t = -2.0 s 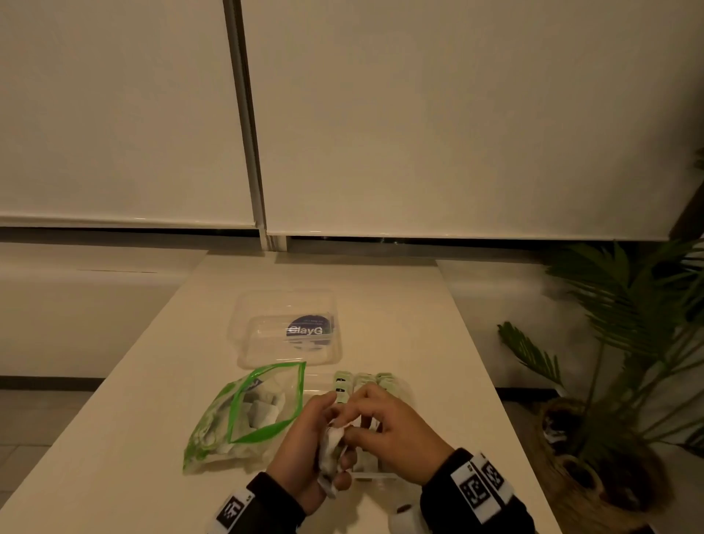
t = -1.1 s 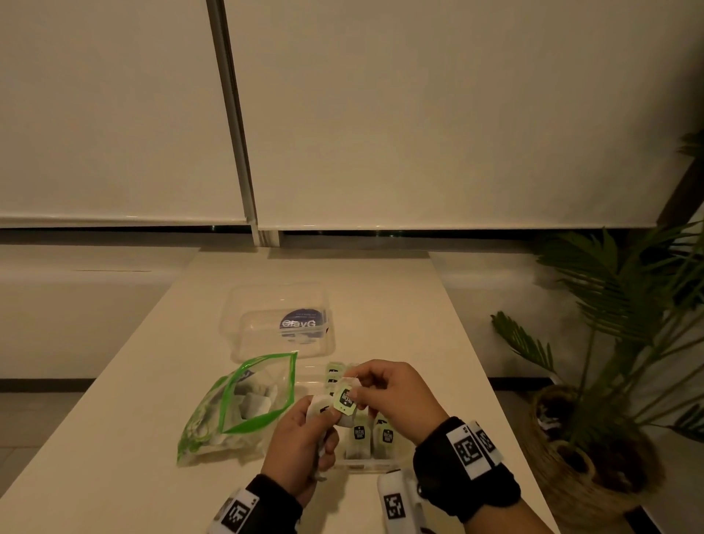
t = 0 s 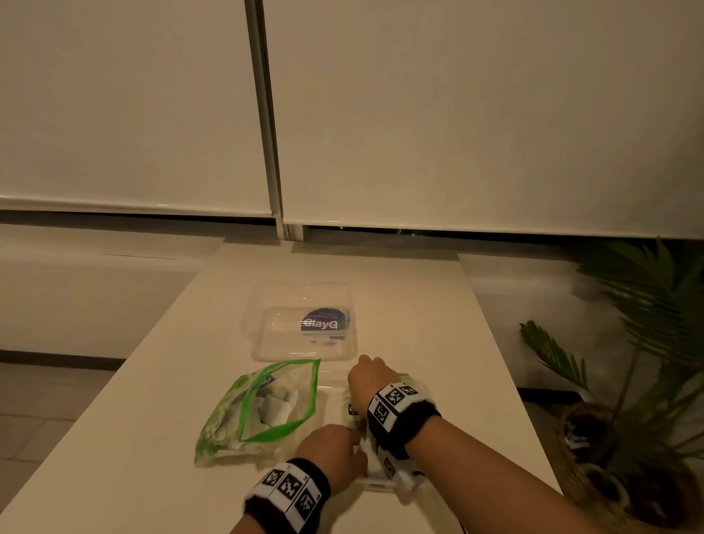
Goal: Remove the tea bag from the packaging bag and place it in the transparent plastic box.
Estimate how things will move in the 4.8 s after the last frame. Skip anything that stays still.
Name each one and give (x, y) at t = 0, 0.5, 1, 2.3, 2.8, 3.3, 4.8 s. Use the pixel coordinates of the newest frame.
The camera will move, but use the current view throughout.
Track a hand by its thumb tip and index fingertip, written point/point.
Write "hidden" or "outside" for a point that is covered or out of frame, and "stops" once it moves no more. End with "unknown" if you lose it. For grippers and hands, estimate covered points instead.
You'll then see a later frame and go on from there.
white tea bag with green tag: hidden hidden (357, 428) (361, 445) (368, 447) (363, 448) (265, 405)
white tea bag with green tag: hidden hidden (336, 469) (338, 492) (348, 503) (352, 491) (257, 426)
left hand: (361, 449)/(355, 452) (358, 423)/(349, 433) (352, 392)/(372, 419) (375, 453)/(366, 423) (383, 462)/(371, 419) (382, 437)/(373, 416) (274, 355)/(274, 368)
right hand: (361, 395)/(362, 380) (364, 366)/(372, 361) (357, 427)/(361, 417) (439, 326)/(428, 338) (447, 307)/(445, 323) (382, 410)/(388, 422) (379, 353)/(383, 367)

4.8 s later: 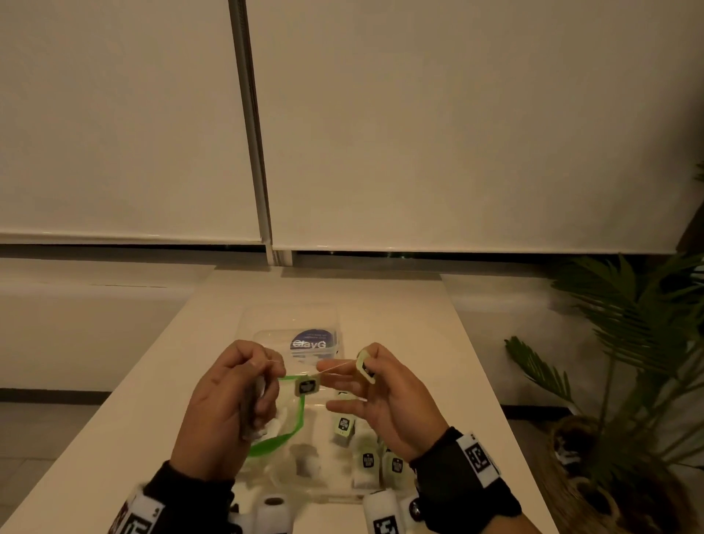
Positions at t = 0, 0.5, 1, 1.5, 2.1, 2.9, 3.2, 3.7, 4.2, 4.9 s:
white tea bag with green tag: (253, 410) (306, 440) (371, 478) (401, 476) hidden hidden hidden (408, 458) (423, 454) (415, 441)
white tea bag with green tag: (246, 427) (288, 491) (314, 477) (329, 483) (330, 474) (355, 497) (349, 488) (339, 478) stops
left hand: (262, 364)/(261, 375) (342, 449)/(339, 408) (371, 412)/(356, 416) (363, 413)/(365, 404) (359, 401)/(363, 413) (360, 407)/(362, 396) (349, 414)/(354, 398) (332, 403)/(338, 390) (340, 412)/(349, 387) (338, 393)/(346, 374)
right hand: (357, 361)/(360, 372) (365, 333)/(353, 353) (376, 350)/(373, 359) (409, 334)/(406, 340) (403, 350)/(394, 352) (372, 386)/(357, 416) (380, 415)/(379, 417) (411, 382)/(410, 385) (434, 372)/(429, 375) (421, 428)/(422, 424)

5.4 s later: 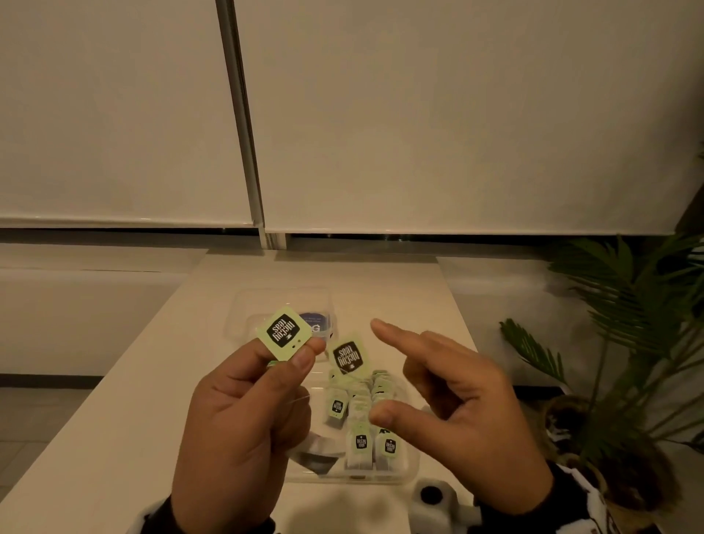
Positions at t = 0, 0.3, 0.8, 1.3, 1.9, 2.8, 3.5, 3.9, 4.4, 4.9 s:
white tea bag with green tag: (405, 446) (406, 459) (427, 441) (428, 450) (421, 441) (386, 443) (373, 461) (402, 443) (374, 419) (389, 332)
white tea bag with green tag: (316, 455) (328, 459) (313, 446) (256, 439) hidden hidden hidden (369, 452) hidden hidden
left hand: (310, 382)/(324, 344) (333, 398)/(343, 353) (296, 372)/(310, 340) (276, 395)/(295, 339) (359, 408)/(364, 385) (357, 370)/(343, 353) (389, 377)/(384, 370) (350, 324)/(344, 341) (321, 281)/(315, 300) (365, 418)/(357, 425)
right hand: (372, 411)/(377, 320) (354, 394)/(337, 377) (419, 329)/(390, 363) (443, 323)/(393, 349) (401, 318)/(366, 333) (361, 358)/(329, 338) (371, 327)/(352, 344) (367, 377)/(359, 342) (361, 397)/(349, 417) (397, 310)/(374, 315)

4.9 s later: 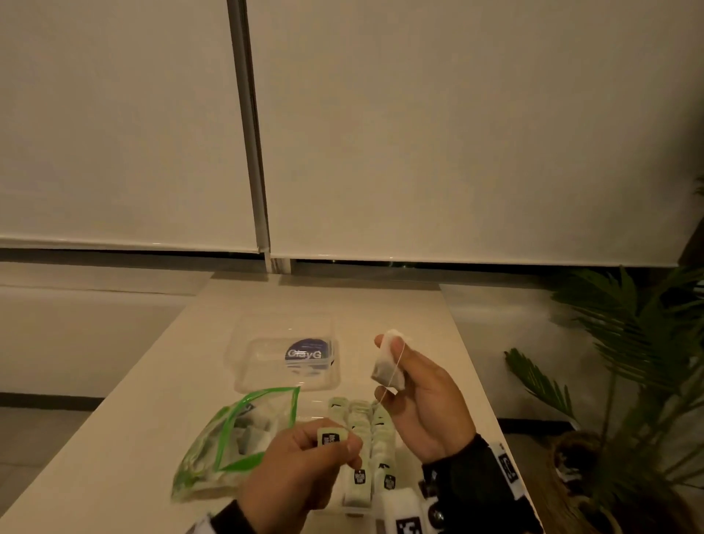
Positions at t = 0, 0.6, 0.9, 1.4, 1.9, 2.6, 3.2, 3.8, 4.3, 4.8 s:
white tea bag with green tag: (388, 363) (362, 438) (360, 452) (360, 441) (349, 423) (343, 414) (333, 440) stops
white tea bag with green tag: hidden (314, 491) hidden hidden hidden hidden hidden hidden (319, 467) (347, 454)
left hand: (362, 453)/(355, 460) (356, 406)/(361, 404) (341, 408)/(354, 404) (334, 429)/(379, 413) (344, 397)/(342, 400) (331, 405)/(324, 408) (328, 443)/(323, 449) (309, 451)/(308, 442) (313, 387)/(327, 367) (304, 389)/(304, 383)
right hand: (397, 342)/(374, 346) (347, 420)/(357, 417) (346, 429)/(354, 434) (358, 417)/(357, 421) (356, 394)/(349, 404) (351, 392)/(341, 397) (336, 420)/(331, 421) (341, 422)/(336, 422) (308, 482)/(288, 454) (350, 433)/(344, 444)

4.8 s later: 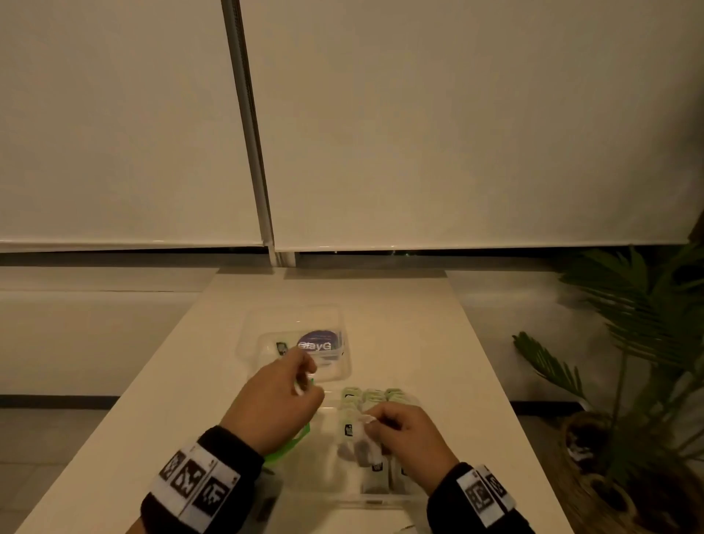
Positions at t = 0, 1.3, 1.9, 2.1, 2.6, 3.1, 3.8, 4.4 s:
white tea bag with green tag: (364, 443) (376, 415) (364, 454) (367, 447) (360, 439) (351, 459) (350, 449) (350, 442)
left hand: (318, 380)/(318, 374) (345, 422)/(342, 420) (363, 420)/(363, 396) (359, 433)/(366, 431) (351, 429)/(361, 417) (349, 462)/(335, 444) (356, 469)/(353, 446) (347, 462)/(353, 462)
right hand: (366, 422)/(361, 433) (389, 413)/(379, 414) (360, 437)/(364, 446) (373, 421)/(367, 433) (361, 422)/(363, 425) (361, 440)/(354, 440) (357, 423)/(360, 409) (418, 417)/(422, 408)

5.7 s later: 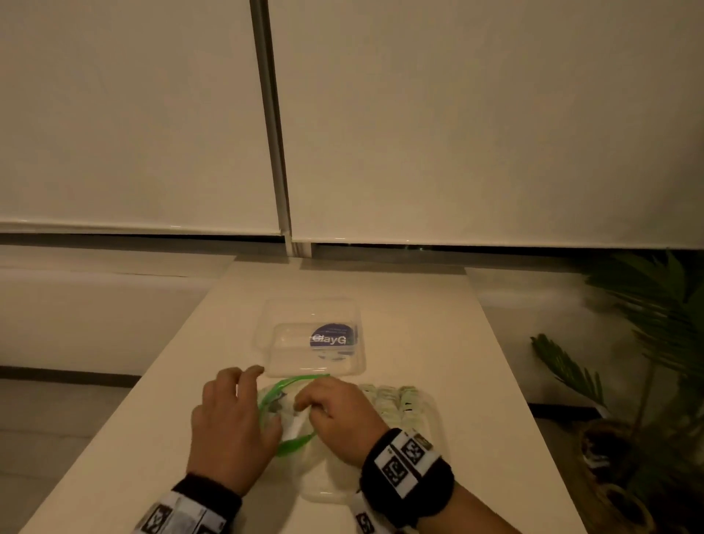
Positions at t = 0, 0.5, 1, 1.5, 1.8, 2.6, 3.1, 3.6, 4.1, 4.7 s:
white tea bag with green tag: hidden hidden hidden (363, 417) (392, 447) (376, 418) (374, 418) (358, 467) (362, 444) (358, 462)
small bunch of tea bags: hidden hidden hidden (352, 394) (370, 425) (349, 420) (322, 421) (299, 419) (326, 444) (328, 426)
clear zip bag with green seal: (282, 416) (268, 423) (259, 434) (282, 435) (254, 438) stops
left hand: (279, 419)/(263, 384) (271, 404)/(267, 406) (246, 400)/(249, 399) (278, 403)/(273, 367) (376, 457)/(377, 359) (382, 418)/(373, 418) (344, 424)/(345, 421) (309, 442)/(306, 427) (329, 463)/(329, 460) (352, 439)/(340, 442)

